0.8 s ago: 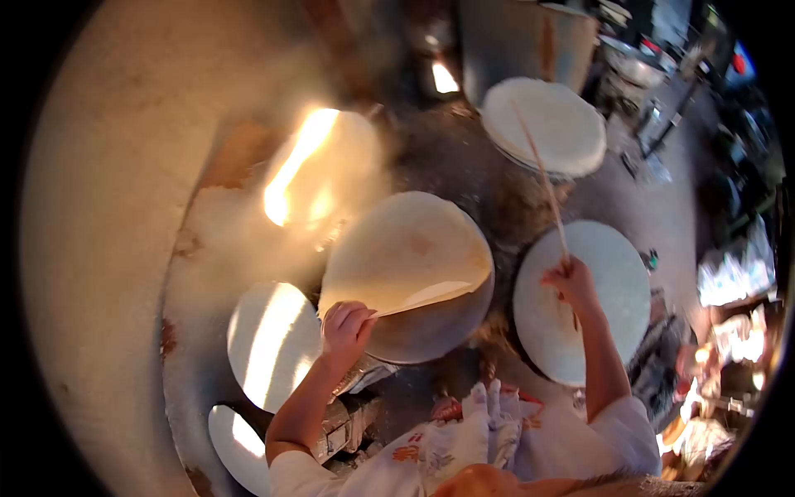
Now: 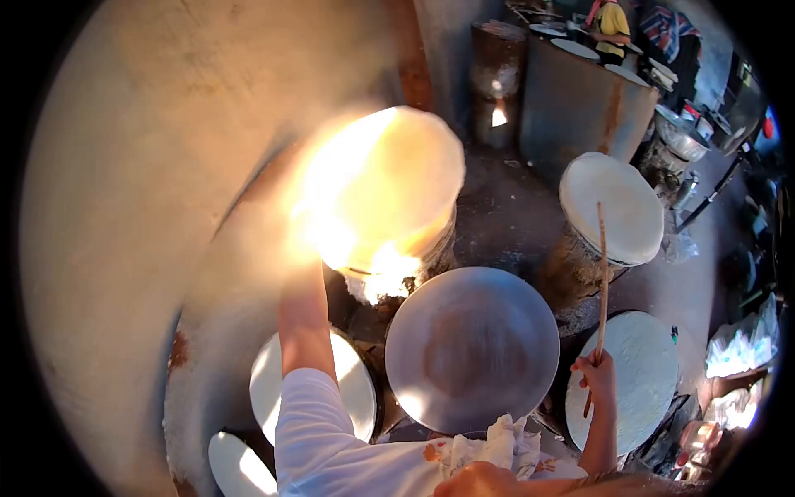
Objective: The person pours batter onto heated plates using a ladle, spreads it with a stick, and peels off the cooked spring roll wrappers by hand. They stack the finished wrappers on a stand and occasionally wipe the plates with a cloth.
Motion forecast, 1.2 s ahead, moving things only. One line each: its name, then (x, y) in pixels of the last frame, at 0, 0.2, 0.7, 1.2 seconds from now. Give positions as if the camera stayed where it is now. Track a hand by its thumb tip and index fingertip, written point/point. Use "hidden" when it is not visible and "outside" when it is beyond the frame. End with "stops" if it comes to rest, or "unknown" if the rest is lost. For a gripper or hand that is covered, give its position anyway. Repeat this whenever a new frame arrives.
long wooden stick: (604, 307) (540, 240) (455, 192) (479, 198)
thin round spring roll wrapper: (383, 186) (388, 212) stops
left hand: (315, 197)/(315, 198) (330, 238)/(329, 241) (348, 246)/(347, 249) (335, 248)/(335, 249)
right hand: (579, 356)/(589, 358) (526, 306)/(535, 307) (434, 219)/(446, 224) (462, 238)/(475, 240)

